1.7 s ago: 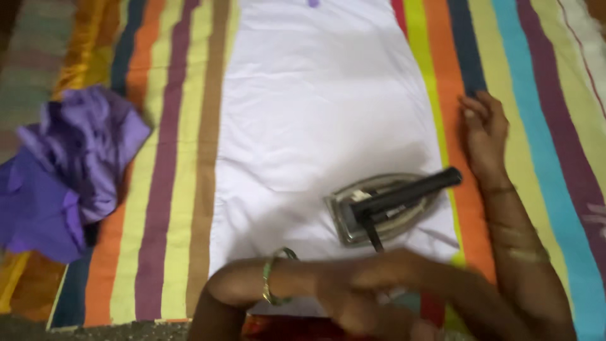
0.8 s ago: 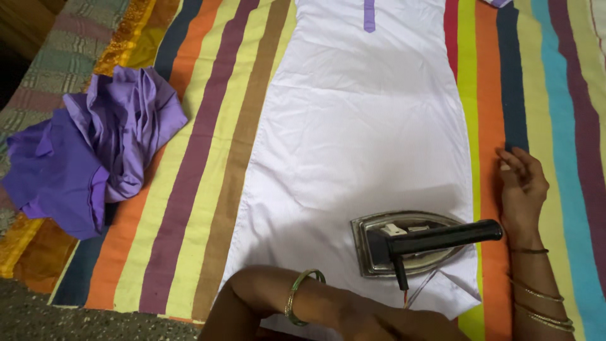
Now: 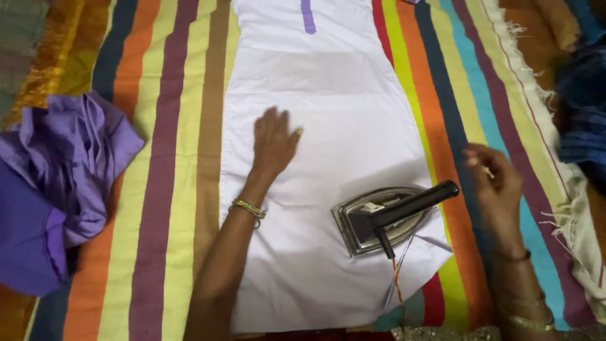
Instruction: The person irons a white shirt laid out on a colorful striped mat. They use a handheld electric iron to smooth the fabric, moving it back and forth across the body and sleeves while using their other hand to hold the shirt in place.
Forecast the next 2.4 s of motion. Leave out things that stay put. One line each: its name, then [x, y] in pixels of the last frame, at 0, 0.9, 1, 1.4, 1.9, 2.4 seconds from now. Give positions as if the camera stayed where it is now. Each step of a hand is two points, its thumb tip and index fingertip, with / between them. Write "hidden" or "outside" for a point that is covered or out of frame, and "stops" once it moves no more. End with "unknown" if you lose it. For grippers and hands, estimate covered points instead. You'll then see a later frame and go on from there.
metal electric iron with black handle: [386, 218] [380, 198] [382, 192] [385, 182] [395, 171] [393, 153]
left hand: [301, 130]/[284, 112] [290, 126]/[272, 107] [290, 128]/[273, 107] [289, 128]/[274, 107] [294, 129]/[278, 107] [294, 130]/[280, 108]
right hand: [470, 157]/[469, 150] [369, 190]/[388, 200] [371, 185]/[396, 194] [426, 142]/[443, 132] [401, 155]/[419, 113] [401, 143]/[411, 103]

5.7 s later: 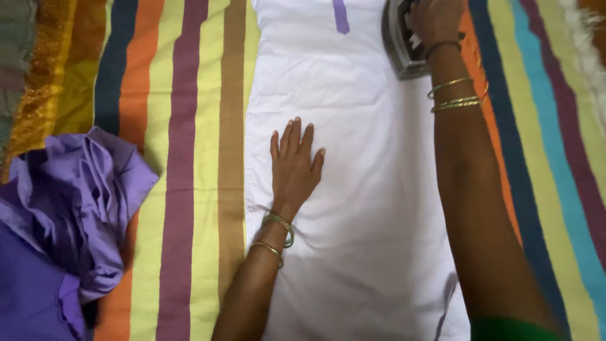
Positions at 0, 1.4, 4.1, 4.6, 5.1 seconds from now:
metal electric iron with black handle: [405, 34] [405, 32] hidden hidden [389, 31]
right hand: [414, 6]/[424, 2] [415, 1]/outside unknown

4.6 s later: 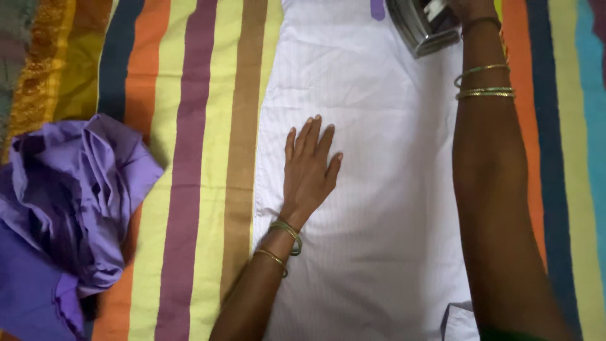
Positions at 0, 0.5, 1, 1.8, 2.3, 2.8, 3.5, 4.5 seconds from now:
metal electric iron with black handle: hidden [423, 25] [428, 33] hidden hidden [439, 32] [423, 121] [410, 46]

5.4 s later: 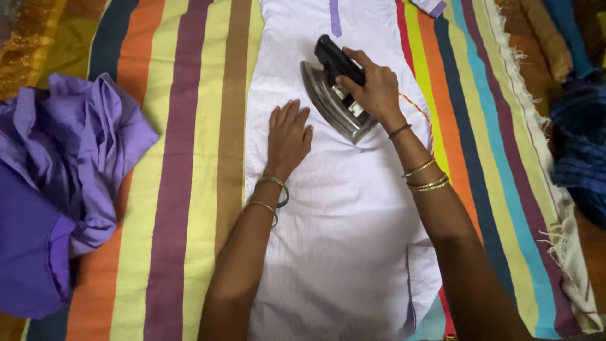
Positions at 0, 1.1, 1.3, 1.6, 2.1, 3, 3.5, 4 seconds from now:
metal electric iron with black handle: [339, 95] [312, 51] [307, 70] [308, 99] [297, 73] [290, 43] [283, 75] [296, 132]
left hand: [311, 128]/[307, 110] [295, 118]/[280, 95] [283, 116]/[264, 91] [274, 117]/[258, 87] [275, 114]/[261, 87] [279, 114]/[262, 86] [253, 97]/[232, 83] [240, 99]/[226, 85]
right hand: [337, 79]/[345, 49] [306, 32]/[319, 3] [301, 53]/[311, 23] [303, 84]/[308, 51] [292, 56]/[301, 25] [286, 19]/outside [275, 63]/[279, 30] [290, 121]/[292, 87]

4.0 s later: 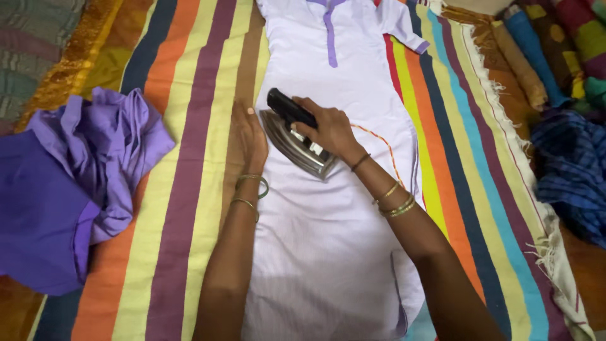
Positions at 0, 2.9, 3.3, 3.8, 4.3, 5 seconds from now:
metal electric iron with black handle: [298, 135] hidden [316, 69] [315, 63] [314, 58] [356, 116]
left hand: [250, 110]/[239, 99] [296, 133]/[281, 112] [296, 134]/[281, 114] stops

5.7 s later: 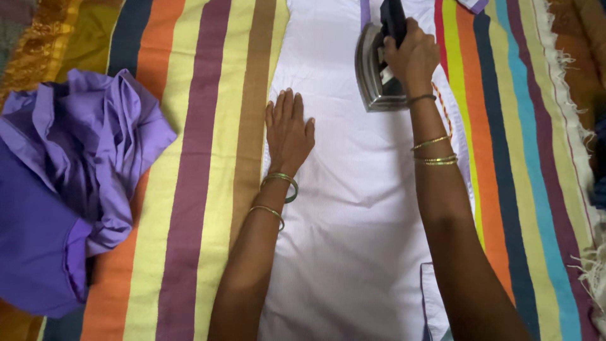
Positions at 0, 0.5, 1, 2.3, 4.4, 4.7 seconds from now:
metal electric iron with black handle: [383, 62] [386, 45] [390, 39] [378, 62] [365, 28] [365, 30]
right hand: [388, 39]/[407, 23] [394, 16]/[413, 13] [402, 2]/[413, 12] [382, 46]/[404, 25] outside [370, 5]/outside

